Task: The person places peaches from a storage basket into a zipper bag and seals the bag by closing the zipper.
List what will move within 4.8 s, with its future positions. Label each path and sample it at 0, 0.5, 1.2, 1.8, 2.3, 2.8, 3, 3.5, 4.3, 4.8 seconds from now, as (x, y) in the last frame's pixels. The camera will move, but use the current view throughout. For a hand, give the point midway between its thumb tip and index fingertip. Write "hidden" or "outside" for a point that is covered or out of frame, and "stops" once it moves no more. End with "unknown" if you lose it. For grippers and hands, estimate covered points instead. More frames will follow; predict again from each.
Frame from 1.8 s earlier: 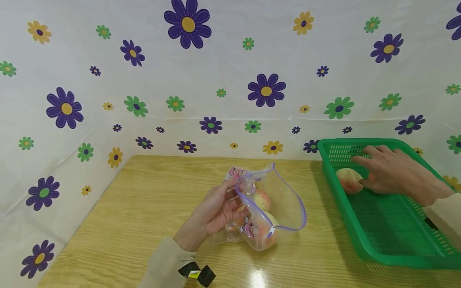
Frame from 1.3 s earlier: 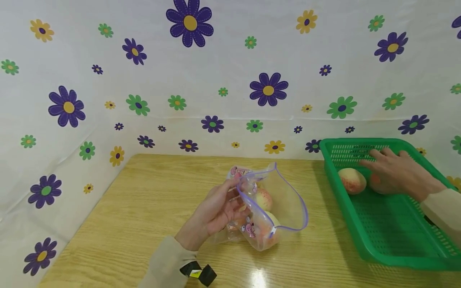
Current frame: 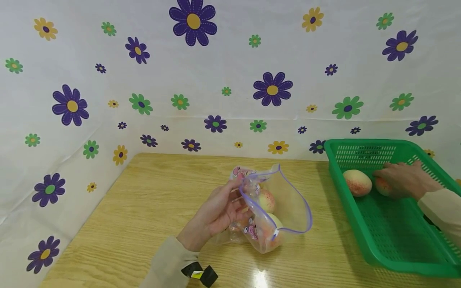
reddish peach: (385, 186) (385, 185) (386, 185) (387, 185) (385, 181) (382, 173) (380, 171) (374, 168) (364, 166) (356, 168)
right hand: (364, 181) (364, 182) (366, 183) (366, 183) (366, 180) (362, 174) (361, 172) (355, 172) (345, 171) (335, 175)

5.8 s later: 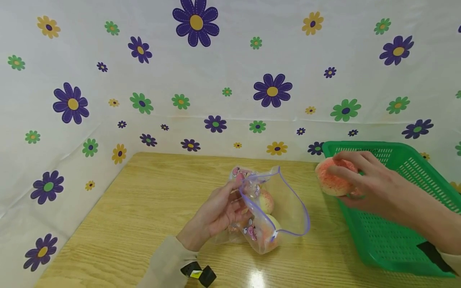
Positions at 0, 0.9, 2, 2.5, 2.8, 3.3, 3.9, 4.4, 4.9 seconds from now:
reddish peach: (335, 177) (307, 193) (278, 202) (278, 200) (279, 198) (281, 203) stops
left hand: (236, 179) (237, 179) (237, 179) (238, 179) (240, 179) (243, 176) (243, 173) (243, 173) (240, 176)
right hand: (322, 184) (293, 203) (268, 207) (269, 200) (269, 199) (282, 204) (280, 204) (286, 205) (299, 198)

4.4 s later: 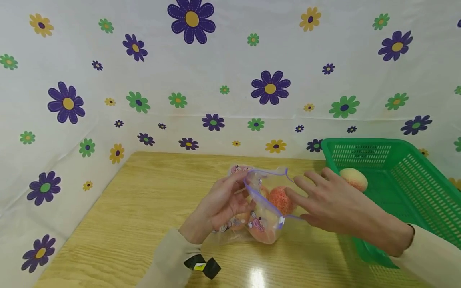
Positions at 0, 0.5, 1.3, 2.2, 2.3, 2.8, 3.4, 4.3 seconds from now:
right hand: (285, 203) (297, 196) (323, 185) (341, 176) (341, 175) (333, 175) (329, 175) (331, 182)

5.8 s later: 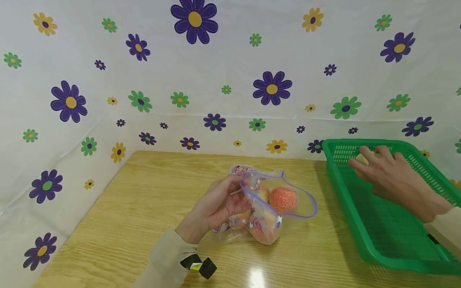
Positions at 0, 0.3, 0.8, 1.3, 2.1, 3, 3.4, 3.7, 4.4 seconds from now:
yellow and pink peach: (364, 166) (364, 165) (364, 164) (361, 162) (348, 166) (316, 184) (293, 194) (281, 193) (269, 190)
right hand: (349, 169) (350, 169) (345, 171) (343, 167) (332, 171) (302, 189) (281, 196) (269, 196) (262, 195)

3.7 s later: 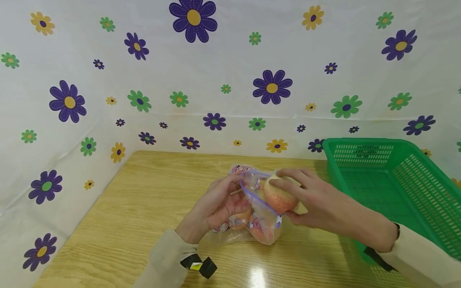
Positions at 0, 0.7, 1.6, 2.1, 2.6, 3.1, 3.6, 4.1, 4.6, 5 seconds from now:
clear printed zipper bag with purple seal: (261, 207) (257, 207) (256, 206) (258, 205) (272, 190) (278, 187) (254, 180) (252, 194) (254, 201) (254, 202)
reddish peach: (284, 201) (284, 201) (284, 201) (280, 211) (282, 192) (288, 189) (261, 193) (263, 213) (271, 214) (271, 214)
yellow and pink peach: (281, 193) (269, 190) (262, 197) (265, 200) (259, 186) (262, 182) (245, 170) (249, 186) hidden hidden
left hand: (237, 175) (239, 170) (238, 168) (243, 176) (256, 187) (259, 202) (214, 184) (210, 217) (216, 216) (219, 216)
right hand: (269, 196) (262, 195) (274, 181) (283, 175) (288, 154) (293, 154) (295, 179) (298, 218) (245, 180) (242, 183)

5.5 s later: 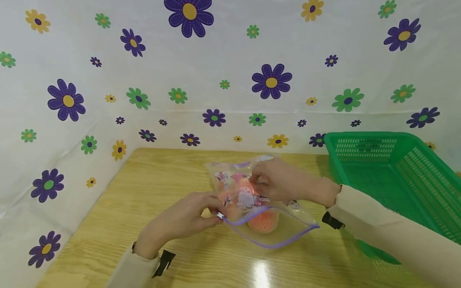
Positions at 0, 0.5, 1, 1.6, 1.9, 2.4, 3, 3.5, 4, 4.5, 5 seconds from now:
clear printed zipper bag with purple seal: (256, 199) (255, 200) (255, 186) stops
left hand: (218, 215) (220, 213) (222, 209) (220, 208) (218, 208) (216, 204) (218, 201) (211, 203) (217, 206) (212, 206) (209, 207)
right hand: (246, 185) (247, 183) (240, 215) (232, 205) (231, 206) (234, 205) (230, 205) (232, 208) (229, 208) (233, 207) (237, 209)

